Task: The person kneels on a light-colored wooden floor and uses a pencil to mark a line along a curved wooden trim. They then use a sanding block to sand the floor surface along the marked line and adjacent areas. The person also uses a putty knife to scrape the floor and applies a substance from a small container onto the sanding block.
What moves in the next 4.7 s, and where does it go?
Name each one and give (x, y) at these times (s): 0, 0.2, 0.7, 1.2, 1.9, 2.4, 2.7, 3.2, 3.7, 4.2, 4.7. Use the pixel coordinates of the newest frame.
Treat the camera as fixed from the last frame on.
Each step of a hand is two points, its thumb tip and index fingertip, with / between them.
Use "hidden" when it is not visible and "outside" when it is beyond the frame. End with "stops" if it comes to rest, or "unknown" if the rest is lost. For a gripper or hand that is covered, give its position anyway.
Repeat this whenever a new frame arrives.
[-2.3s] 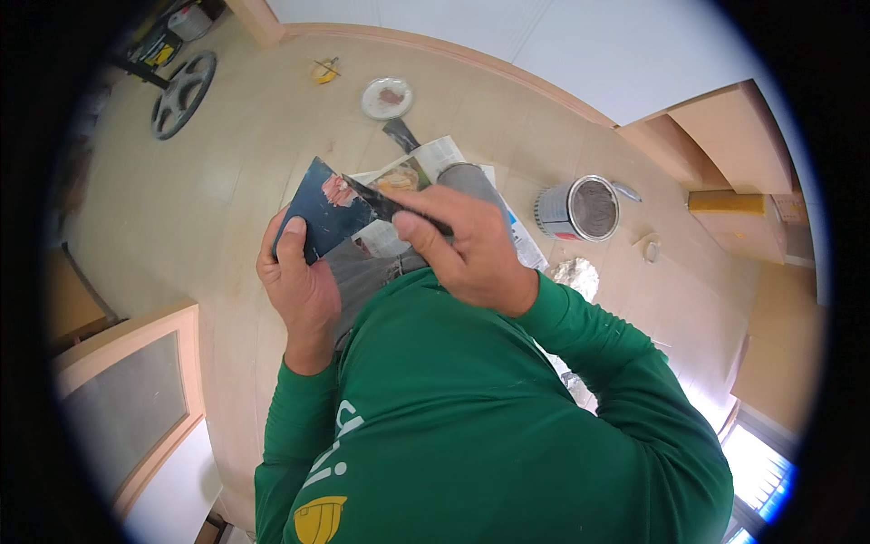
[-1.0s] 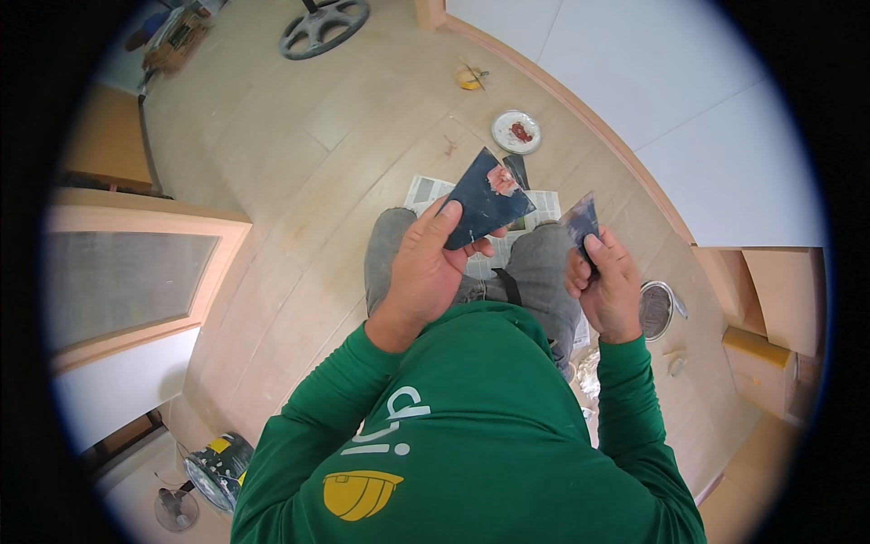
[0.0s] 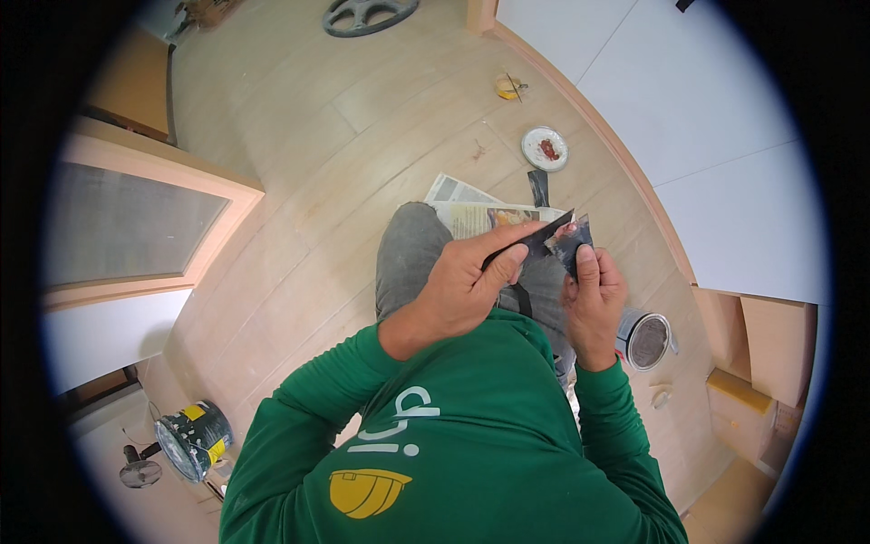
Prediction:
wide dark blue metal scraper: (533, 241) (524, 263) (511, 254) (512, 258) (498, 200) (508, 205) (508, 207) (469, 184) (399, 170) (389, 161) (398, 163)
narrow dark metal putty knife: (574, 245) (598, 236) (552, 249) (565, 247) (576, 232) (553, 222) (534, 209) (484, 178) (417, 161) (409, 139) (440, 145)
left hand: (522, 254)/(540, 227) (508, 260)/(524, 239) (492, 241)/(519, 245) (493, 247)/(519, 246) (482, 215)/(507, 197) (498, 228)/(510, 198) (501, 232)/(509, 196) (465, 210)/(468, 176) (395, 186)/(401, 163) (373, 162)/(395, 159) (378, 166)/(402, 162)
right hand: (587, 249)/(571, 269) (604, 247)/(592, 250) (558, 283)/(550, 252) (572, 283)/(558, 252) (579, 255)/(593, 228) (543, 247)/(556, 214) (534, 246)/(542, 211) (503, 214)/(493, 179) (436, 179)/(418, 150) (434, 154)/(401, 136) (474, 167)/(435, 146)

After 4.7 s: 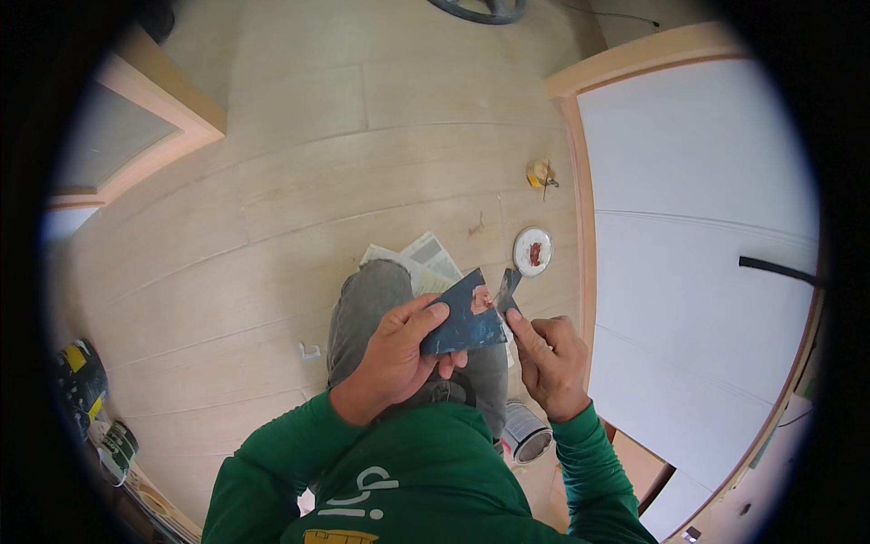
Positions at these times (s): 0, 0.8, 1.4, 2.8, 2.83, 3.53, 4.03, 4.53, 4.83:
wide dark blue metal scraper: (462, 317) (545, 413) (503, 433) (519, 415) (516, 412) (513, 413) (511, 409) (501, 422) (497, 430)
narrow dark metal putty knife: (504, 302) (546, 405) (551, 434) (537, 422) (532, 425) (539, 415) (523, 420) (550, 420) (530, 409)
left hand: (437, 305)/(464, 312) (539, 429)/(547, 395) (498, 435)/(509, 420) (500, 435)/(519, 403) (499, 433)/(518, 401) (496, 432)/(516, 402) (495, 428)/(514, 401) (482, 418)/(502, 409) (487, 428)/(502, 413)
right hand: (521, 343)/(507, 316) (556, 410)/(534, 414) (544, 445)/(563, 442) (529, 435)/(545, 421) (525, 437)/(541, 423) (531, 429)/(548, 410) (517, 433)/(529, 414) (548, 428)/(559, 428) (531, 420)/(537, 418)

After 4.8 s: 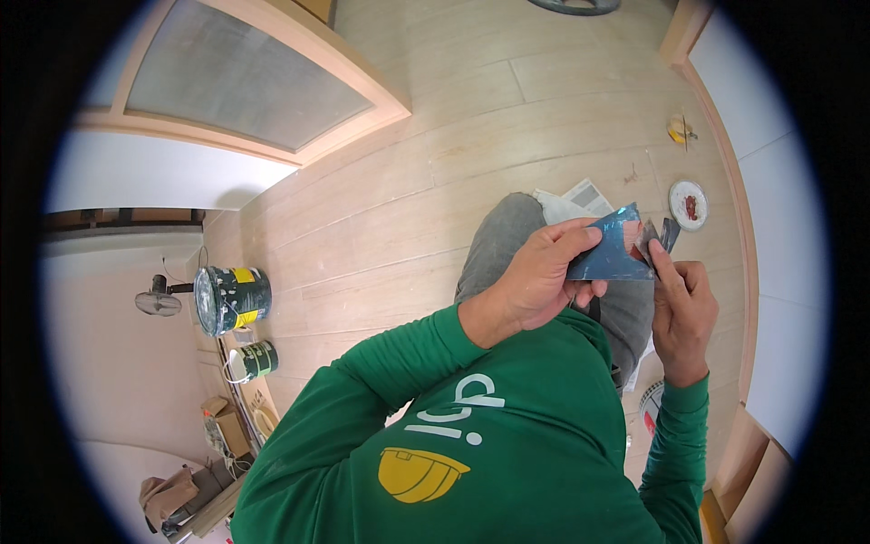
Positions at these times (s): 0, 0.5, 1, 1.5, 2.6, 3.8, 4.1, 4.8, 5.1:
wide dark blue metal scraper: (610, 249) (608, 201) (602, 250) (584, 242) (563, 174) (571, 200) (568, 203) (555, 187) (548, 186)
narrow dark metal putty knife: (650, 245) (658, 246) (641, 241) (622, 249) (582, 178) (618, 193) (615, 214) (614, 204) (597, 193)
left hand: (593, 227)/(617, 236) (592, 200)/(605, 180) (594, 248)/(606, 227) (571, 219)/(589, 230) (557, 180)/(565, 166) (553, 185)/(575, 196) (550, 182)/(577, 195) (548, 179)/(563, 180) (542, 181)/(558, 180)
right hand: (658, 278)/(654, 245) (666, 259)/(653, 278) (652, 249)/(642, 265) (630, 282)/(622, 244) (583, 214)/(588, 178) (624, 222)/(623, 185) (624, 255)/(609, 210) (626, 212)/(622, 209) (613, 201)/(606, 188)

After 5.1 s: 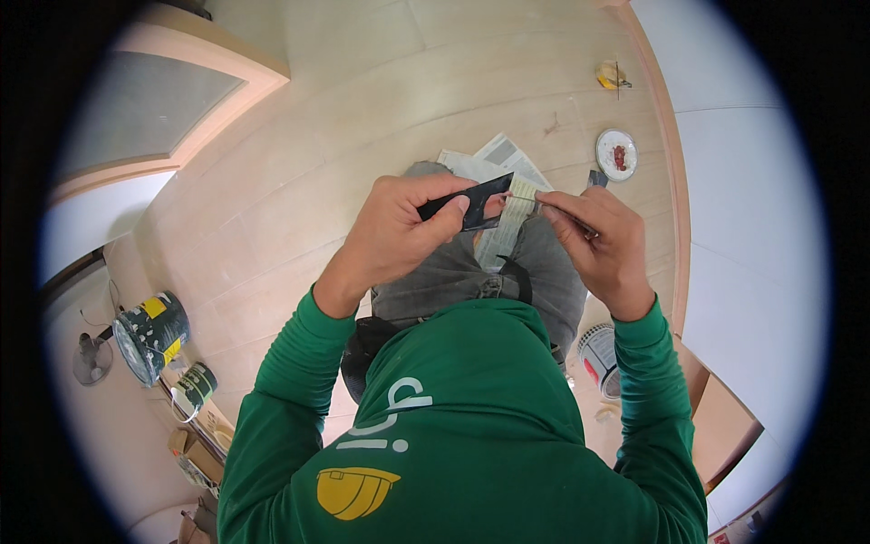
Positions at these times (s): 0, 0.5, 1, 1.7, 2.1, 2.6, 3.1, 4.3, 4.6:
wide dark blue metal scraper: (474, 203) (448, 221) (465, 161) (473, 232) (470, 228) (458, 194) (456, 211) (422, 196) (364, 137)
narrow dark metal putty knife: (538, 203) (520, 211) (536, 189) (531, 194) (522, 226) (584, 209) (535, 208) (503, 166) (452, 97)
left hand: (468, 199)/(487, 190) (433, 199)/(456, 202) (446, 167)/(459, 137) (455, 237)/(476, 208) (450, 210)/(476, 219) (446, 198)/(467, 182) (457, 217)/(477, 191) (401, 187)/(421, 191) (347, 139)/(355, 139)
right hand: (558, 214)/(551, 198) (525, 197)/(530, 218) (551, 206)/(531, 205) (545, 205)/(532, 217) (538, 256)/(513, 222) (599, 220)/(581, 214) (559, 220)/(539, 225) (527, 174)/(505, 174) (472, 95)/(457, 102)

